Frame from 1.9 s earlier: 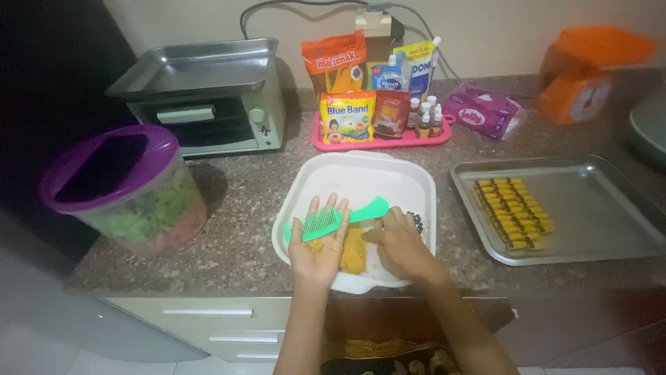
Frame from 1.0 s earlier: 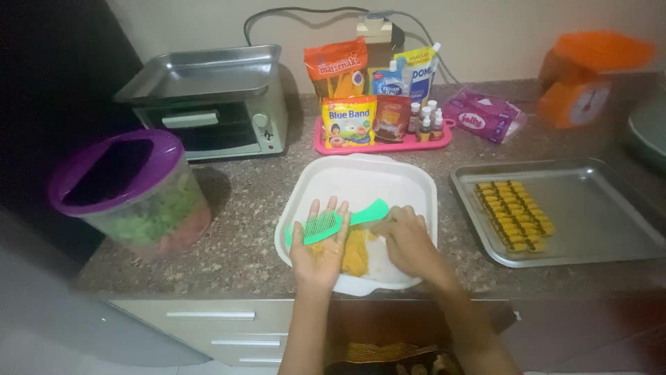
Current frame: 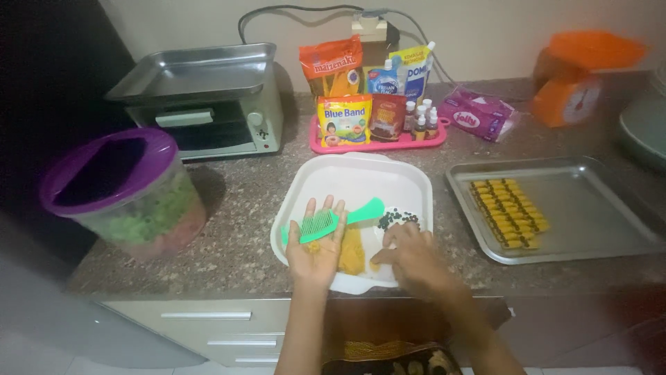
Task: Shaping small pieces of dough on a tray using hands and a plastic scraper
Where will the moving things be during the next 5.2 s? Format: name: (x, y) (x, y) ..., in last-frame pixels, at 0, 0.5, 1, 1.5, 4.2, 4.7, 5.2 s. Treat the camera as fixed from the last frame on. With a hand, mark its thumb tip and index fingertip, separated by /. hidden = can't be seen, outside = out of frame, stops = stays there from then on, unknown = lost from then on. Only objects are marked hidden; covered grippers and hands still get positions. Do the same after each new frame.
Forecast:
green plastic comb: (333, 222) (344, 220) (355, 226) (366, 233) (361, 233) (374, 236) (370, 235)
small yellow dough piece: (374, 266) (355, 244) (337, 255) (336, 258) hidden (339, 264) hidden
left hand: (293, 222)/(312, 200) (305, 212)/(328, 194) (325, 214)/(340, 202) (324, 218)/(351, 209) (340, 265)/(366, 221) (304, 222)/(343, 201) (301, 223)/(332, 193)
right hand: (394, 258)/(377, 268) (380, 255)/(357, 246) (355, 274)/(343, 262) (325, 223)/(315, 196) (314, 210)/(309, 181) (314, 214)/(309, 182) (304, 216)/(304, 181)

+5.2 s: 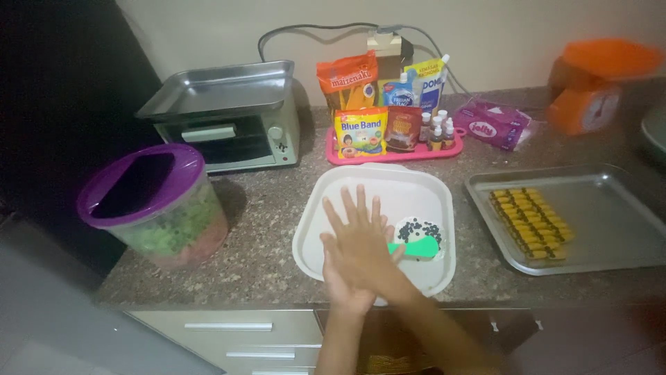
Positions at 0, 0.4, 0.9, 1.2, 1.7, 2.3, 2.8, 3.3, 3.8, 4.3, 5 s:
green plastic comb: (392, 249) (390, 249) (401, 254) (400, 256) (380, 255) (385, 252) (393, 253) (384, 254) (384, 253) (384, 252) (377, 244)
left hand: (323, 237)/(353, 207) (328, 246)/(328, 217) (332, 235)/(372, 218) (333, 234)/(367, 212) (345, 235)/(371, 221) (344, 236)/(367, 220) (343, 234)/(376, 220) (348, 233)/(375, 223) (353, 236)/(371, 220) (352, 235)/(370, 220) (340, 236)/(353, 219)
right hand: (326, 230)/(325, 196) (338, 222)/(337, 190) (339, 210)/(344, 182) (337, 218)/(340, 189) (358, 196)/(354, 175) (359, 249)/(356, 249) (342, 218)/(339, 208) (350, 206)/(349, 200) (372, 250)/(368, 237) (372, 248)/(369, 241) (437, 246)/(434, 255)

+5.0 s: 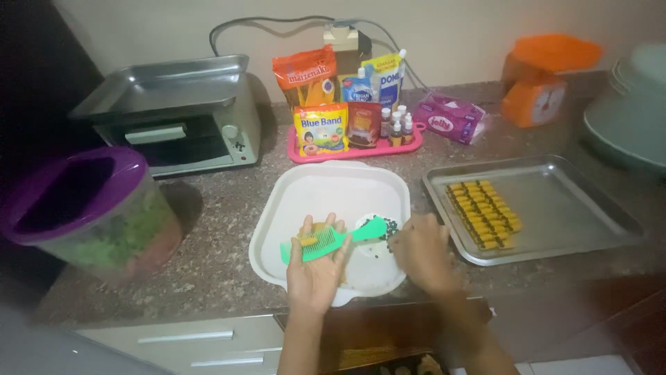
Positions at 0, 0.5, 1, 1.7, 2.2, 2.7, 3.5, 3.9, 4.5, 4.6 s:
left hand: (294, 234)/(309, 216) (298, 232)/(313, 215) (304, 233)/(321, 218) (307, 231)/(320, 214) (299, 233)/(317, 217) (298, 233)/(317, 216) (301, 231)/(315, 216) stops
right hand: (394, 239)/(392, 248) (399, 235)/(396, 238) (314, 230)/(309, 234) (329, 240)/(308, 237) (402, 245)/(399, 244) (398, 246)/(400, 245) (311, 244)/(310, 246) (310, 243)/(313, 243) (318, 243)/(315, 236) (321, 242)/(317, 236)

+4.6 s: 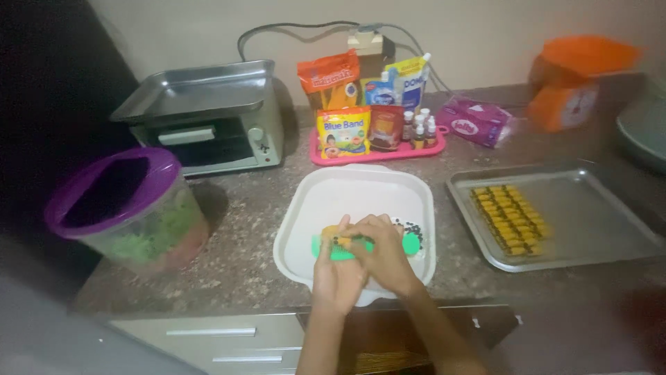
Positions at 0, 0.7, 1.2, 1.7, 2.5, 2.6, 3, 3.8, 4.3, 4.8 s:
green plastic comb: (365, 247) (446, 239) (454, 238) (455, 237) (388, 222) (365, 219) (342, 225) (341, 232) (342, 237) (350, 233)
small yellow dough piece: (342, 242) (541, 225) (553, 238) (551, 238) stops
small yellow dough piece: hidden hidden hidden hidden hidden hidden hidden hidden (370, 273) (342, 255)
left hand: (328, 231)/(346, 217) (407, 217)/(431, 207) (421, 216)/(441, 208) (421, 216)/(444, 208) (348, 211)/(372, 195) (324, 211)/(348, 193) (302, 226)/(323, 203) (304, 233)/(322, 212) (303, 235)/(322, 215) (312, 225)/(333, 206)
right hand: (345, 244)/(342, 238) (541, 229)/(536, 222) (560, 242)/(557, 243) (565, 239)/(560, 240) (497, 228)/(485, 227) (445, 236)/(432, 236) (374, 243)/(362, 238) (377, 246)/(353, 246) (388, 263)/(373, 276) (358, 268)/(335, 256)

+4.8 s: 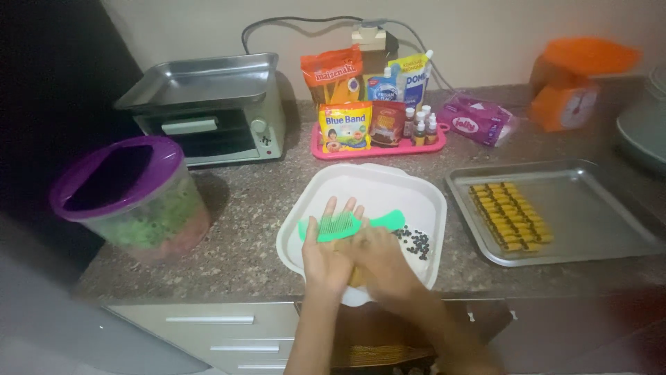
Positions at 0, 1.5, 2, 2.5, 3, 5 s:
green plastic comb: (350, 226) (346, 223) (348, 225) (353, 230) (347, 226) (371, 237)
small yellow dough piece: (341, 247) hidden (342, 249) (341, 262) (333, 259) hidden
left hand: (312, 217)/(333, 199) (309, 223)/(325, 203) (311, 221)/(326, 202) (315, 224)/(331, 207) (307, 229)/(322, 208) (319, 226)/(344, 212)
right hand: (357, 260)/(335, 248) (386, 250)/(370, 256) (376, 260)/(351, 243) (356, 274)/(340, 266) (389, 250)/(371, 232) (296, 234)/(292, 200)

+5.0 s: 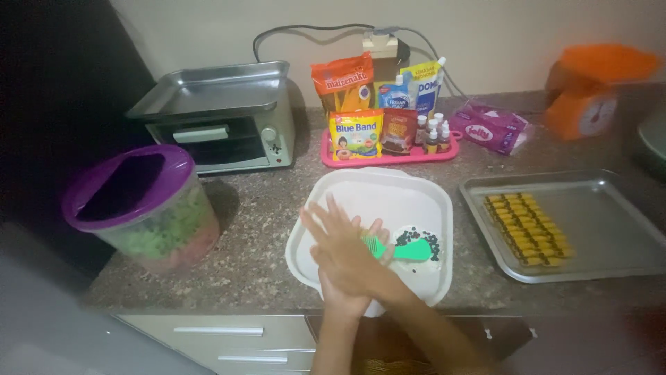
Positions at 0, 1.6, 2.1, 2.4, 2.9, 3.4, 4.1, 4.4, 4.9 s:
green plastic comb: (383, 249) (388, 250) (393, 253) (383, 246) (397, 254) (397, 259) (398, 260) (387, 258) (383, 259)
left hand: (330, 237)/(355, 223) (351, 238)/(374, 221) (326, 238)/(350, 212) (363, 263)/(374, 226) (316, 231)/(354, 212) (317, 232)/(358, 213) (326, 232)/(369, 216) (341, 234)/(377, 221) (343, 236)/(374, 226)
right hand: (308, 248)/(303, 212) (372, 245)/(362, 212) (331, 226)/(327, 195) (331, 226)/(327, 197) (329, 232)/(327, 200) (334, 232)/(333, 203) (334, 212)/(343, 184) (344, 204)/(350, 179) (351, 201)/(351, 180)

